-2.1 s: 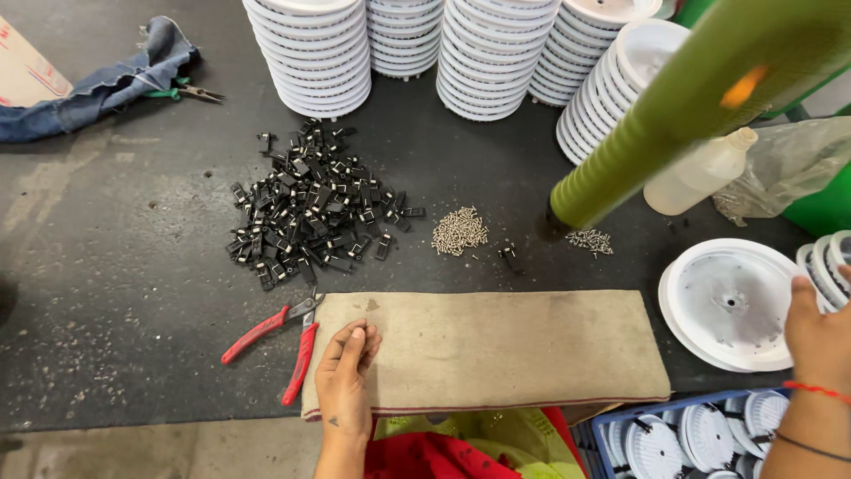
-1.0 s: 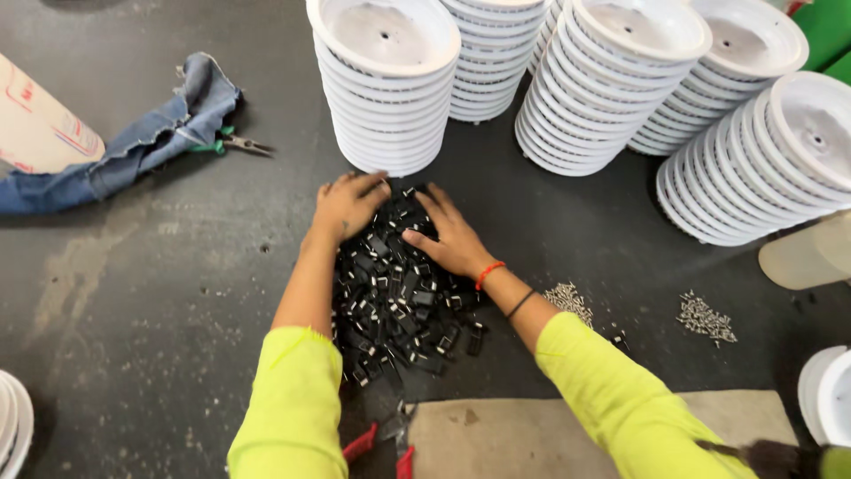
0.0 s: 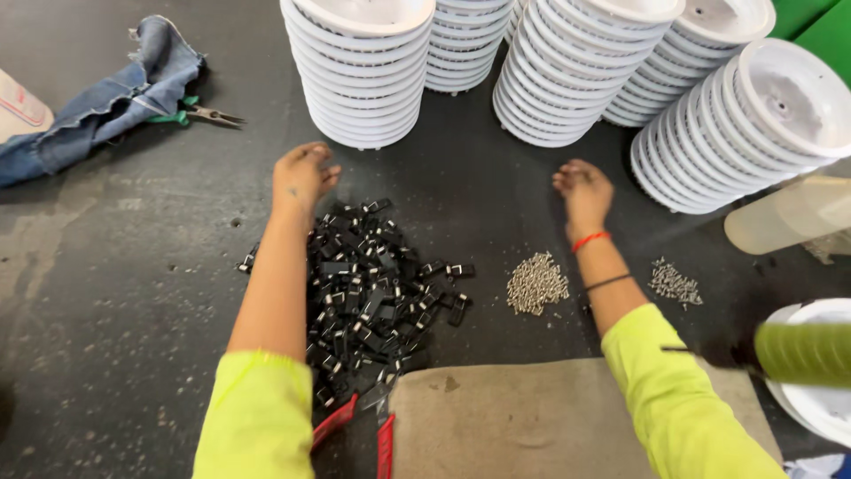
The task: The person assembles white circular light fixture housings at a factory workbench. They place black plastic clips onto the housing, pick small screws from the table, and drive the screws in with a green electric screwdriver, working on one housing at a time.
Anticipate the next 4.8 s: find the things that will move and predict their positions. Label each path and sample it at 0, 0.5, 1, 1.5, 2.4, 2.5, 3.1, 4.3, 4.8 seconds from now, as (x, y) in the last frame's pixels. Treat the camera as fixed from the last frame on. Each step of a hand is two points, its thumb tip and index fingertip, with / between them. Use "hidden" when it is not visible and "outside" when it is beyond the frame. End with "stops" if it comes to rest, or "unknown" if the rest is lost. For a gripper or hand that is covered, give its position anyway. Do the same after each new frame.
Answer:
stack of white housings: (359, 64) (356, 48) (425, 96) (461, 160) (473, 164) stops
stack of white housings: (578, 64) (584, 44) (610, 113) (636, 162) (648, 158) stops
stack of white housings: hidden hidden (365, 35) (365, 35) (365, 35) (365, 35) (365, 35) outside (327, 16)
left hand: (326, 140)/(329, 136) (354, 134)/(320, 131) (419, 181)/(358, 175) (435, 215)/(376, 210) (385, 340)/(382, 321) (390, 342)/(387, 323) (322, 238)/(331, 222) (340, 56)/(319, 57) (338, 115)/(325, 109)
right hand: (569, 151)/(566, 144) (569, 136)/(567, 113) (586, 199)/(595, 171) (611, 194)/(599, 185) (674, 152)/(661, 140) (674, 153)/(662, 140) (692, 242)/(687, 228) unknown

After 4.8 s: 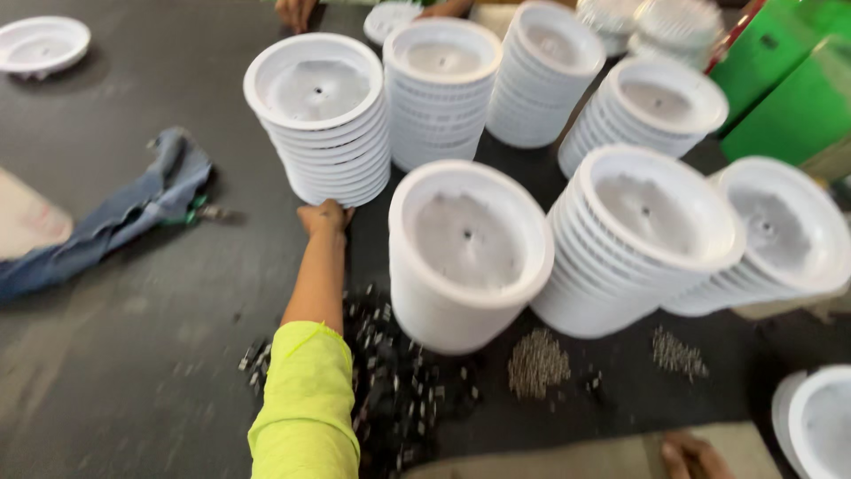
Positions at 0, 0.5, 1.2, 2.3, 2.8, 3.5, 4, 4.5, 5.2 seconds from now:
green electric screwdriver: (804, 263) (804, 263) (804, 263) (804, 263) (804, 263) (804, 263) (767, 368) (755, 399) (758, 426)
stack of white housings: (326, 117) (314, 167) (346, 285) stops
white round housing: hidden hidden hidden hidden hidden (443, 456) outside (499, 456) (499, 456)
left hand: (337, 197)/(325, 192) (320, 252)/(296, 241) (256, 457)/(242, 414) unknown
right hand: (658, 437)/(660, 421) (670, 409)/(668, 403) (671, 400)/(666, 399) (630, 409)/(633, 406) (621, 414)/(624, 408) outside (693, 470)/(699, 427) (655, 468)/(658, 432) (635, 478)/(651, 452)

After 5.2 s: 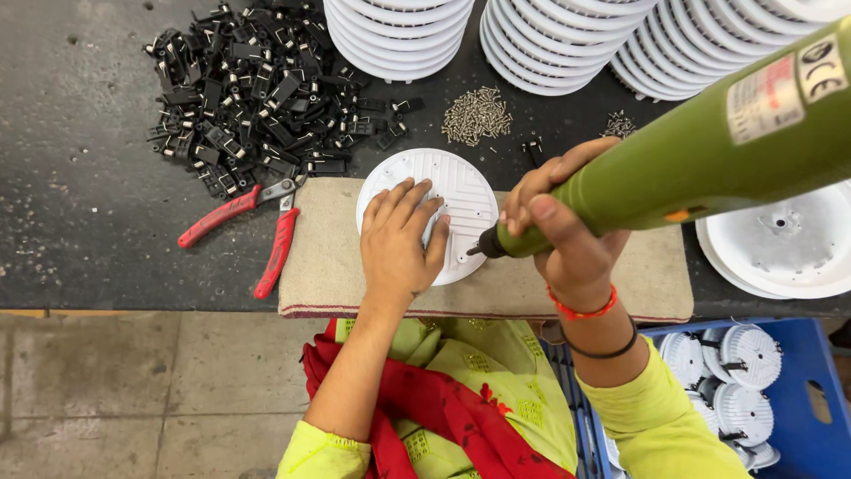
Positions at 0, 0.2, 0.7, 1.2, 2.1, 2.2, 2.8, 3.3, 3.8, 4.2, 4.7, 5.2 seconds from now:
green electric screwdriver: (678, 160) (643, 176) (694, 89) (566, 11) (566, 11) (566, 11) (566, 11) (566, 11) (566, 11) (566, 11) (644, 72) (698, 118)
white round housing: (427, 217) (427, 216) (425, 210) (425, 199) (420, 203) (420, 203) (420, 203) (420, 203) (419, 205) (423, 204) stops
black spring clip: (533, 149) (533, 149) (527, 144) (524, 141) (463, 284) (463, 288) (468, 297) (451, 256) (449, 256) (456, 252) (458, 253) (467, 254)
left hand: (442, 218)/(438, 203) (441, 217)/(435, 198) (425, 211)/(413, 180) (413, 196)/(402, 160) (455, 269)/(466, 271) (456, 270)/(463, 273) (462, 295)/(463, 304) (450, 250)/(433, 241) (435, 245)/(416, 229) (452, 249)/(440, 247) (458, 247)/(448, 250) (466, 250)/(457, 251)
right hand: (538, 199)/(561, 177) (511, 211)/(540, 184) (520, 193)/(534, 154) (537, 132)/(547, 132) (487, 289)/(480, 288) (486, 289)/(479, 288) (487, 300)/(479, 301) (451, 275)/(464, 274) (439, 267)/(459, 269) (505, 235)/(520, 228) outside (624, 129)/(645, 99)

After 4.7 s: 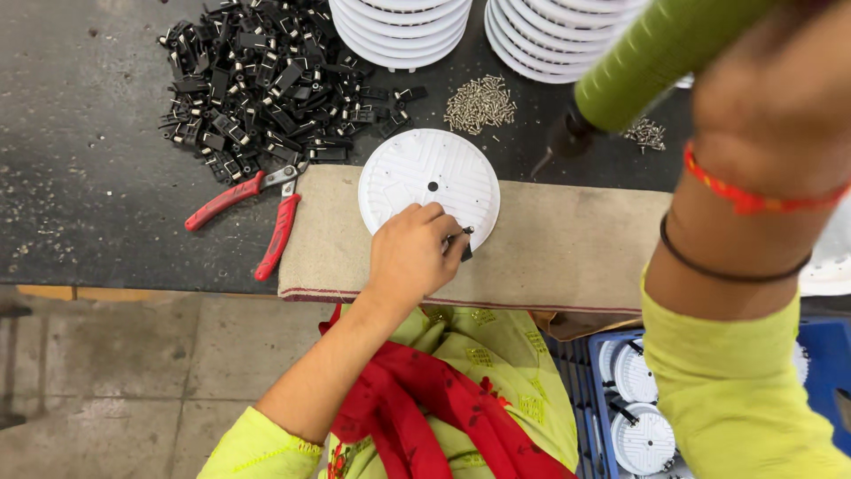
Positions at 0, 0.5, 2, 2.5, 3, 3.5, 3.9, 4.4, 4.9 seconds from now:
green electric screwdriver: (652, 56) (708, 103) (700, 134) (697, 165) (697, 212) (700, 169) (760, 86) (774, 90) (723, 155)
white round housing: (428, 193) (431, 194) (433, 194) (435, 191) (438, 190) (442, 191) (445, 216) (449, 205) (441, 217)
black spring clip: (463, 245) (465, 244) (465, 242) (468, 241) (474, 244) (478, 241) (442, 215) (394, 180) (417, 160)
left hand: (462, 238)/(452, 241) (469, 241)/(461, 242) (483, 263)/(453, 201) (489, 257)/(454, 193) (503, 258)/(468, 197) (502, 254)/(471, 197) (516, 273)/(493, 241) (412, 180)/(404, 158) (423, 158)/(429, 146)
right hand: outside (624, 112)/(647, 81) (572, 161)/(605, 127) (562, 185)/(593, 157) (535, 213)/(574, 186) (530, 204)/(566, 165) (660, 119)/(689, 91) (648, 134)/(674, 104) (587, 198)/(615, 166)

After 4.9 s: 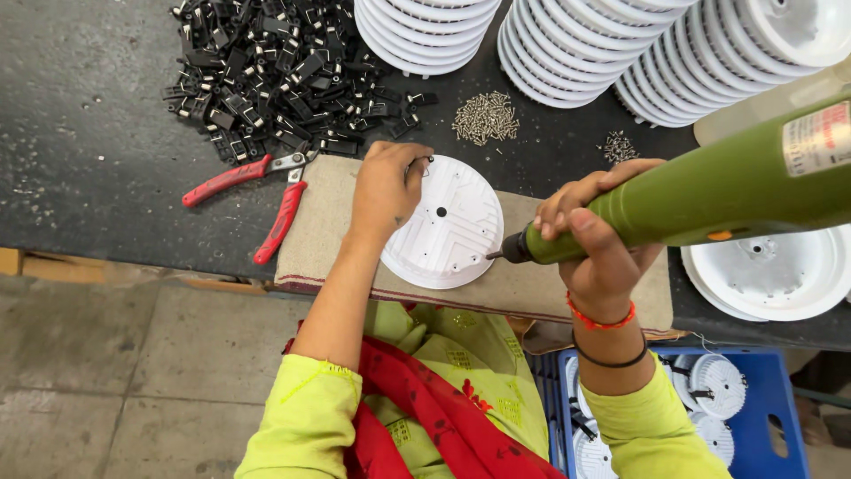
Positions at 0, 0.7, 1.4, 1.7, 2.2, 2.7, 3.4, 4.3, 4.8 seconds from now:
green electric screwdriver: (698, 189) (674, 170) (640, 175) (682, 167) (618, 44) stops
white round housing: (439, 221) (439, 218) (439, 218) (439, 218) (432, 212) (424, 203) stops
black spring clip: hidden hidden (342, 128) (380, 220) (412, 270) (455, 267) (459, 269) (454, 262) (454, 271)
left hand: (421, 164)/(428, 153) (349, 139)/(336, 110) (346, 140)/(339, 120) (375, 224)/(367, 200) (406, 272)/(405, 251) (445, 272)/(444, 259) (445, 272)/(444, 279) (448, 248)/(435, 237) (442, 248)/(444, 234)
right hand: (583, 213)/(611, 186) (555, 202)/(581, 177) (512, 220)/(545, 186) (551, 219)/(571, 187) (451, 265)/(460, 238) (470, 272)/(472, 259) (479, 275)/(470, 261) (440, 275)/(464, 280) (444, 282)/(466, 282)

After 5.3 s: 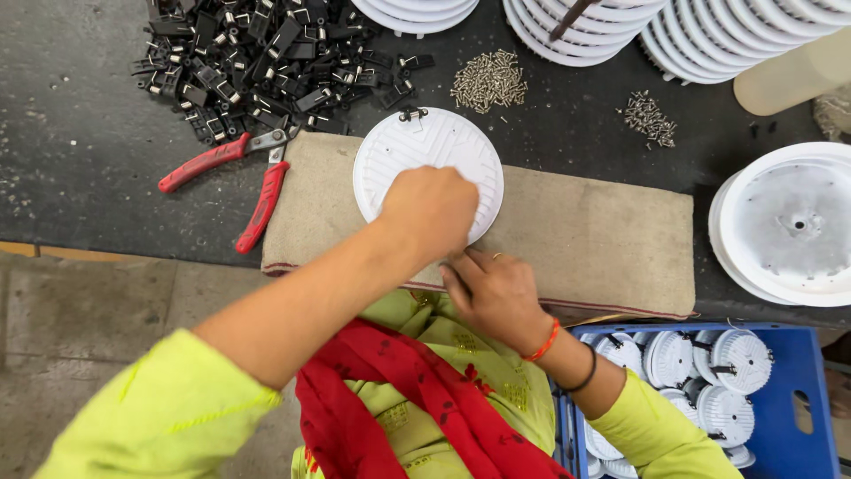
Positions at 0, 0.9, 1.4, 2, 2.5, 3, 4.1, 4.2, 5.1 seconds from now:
white round housing: (428, 178) (430, 180) (430, 178) (429, 184) (429, 182) (428, 184) (402, 186) (385, 187) hidden
black spring clip: (460, 245) (462, 236) (463, 234) (464, 240) (464, 238) (463, 237) (419, 251) (404, 246) hidden
left hand: (452, 228)/(448, 221) (460, 233)/(447, 234) (462, 233)/(448, 234) (463, 237)/(448, 238) (462, 237)/(446, 235) (460, 237)/(447, 235) (420, 247)/(411, 240) (407, 238)/(396, 228) unknown
right hand: (447, 275)/(451, 261) (525, 124)/(515, 113) (516, 128)/(513, 118) (525, 118)/(520, 112) (526, 132)/(515, 115) (521, 123)/(513, 117) (477, 130)/(481, 126) (467, 124)/(473, 127) (408, 235)/(406, 219)

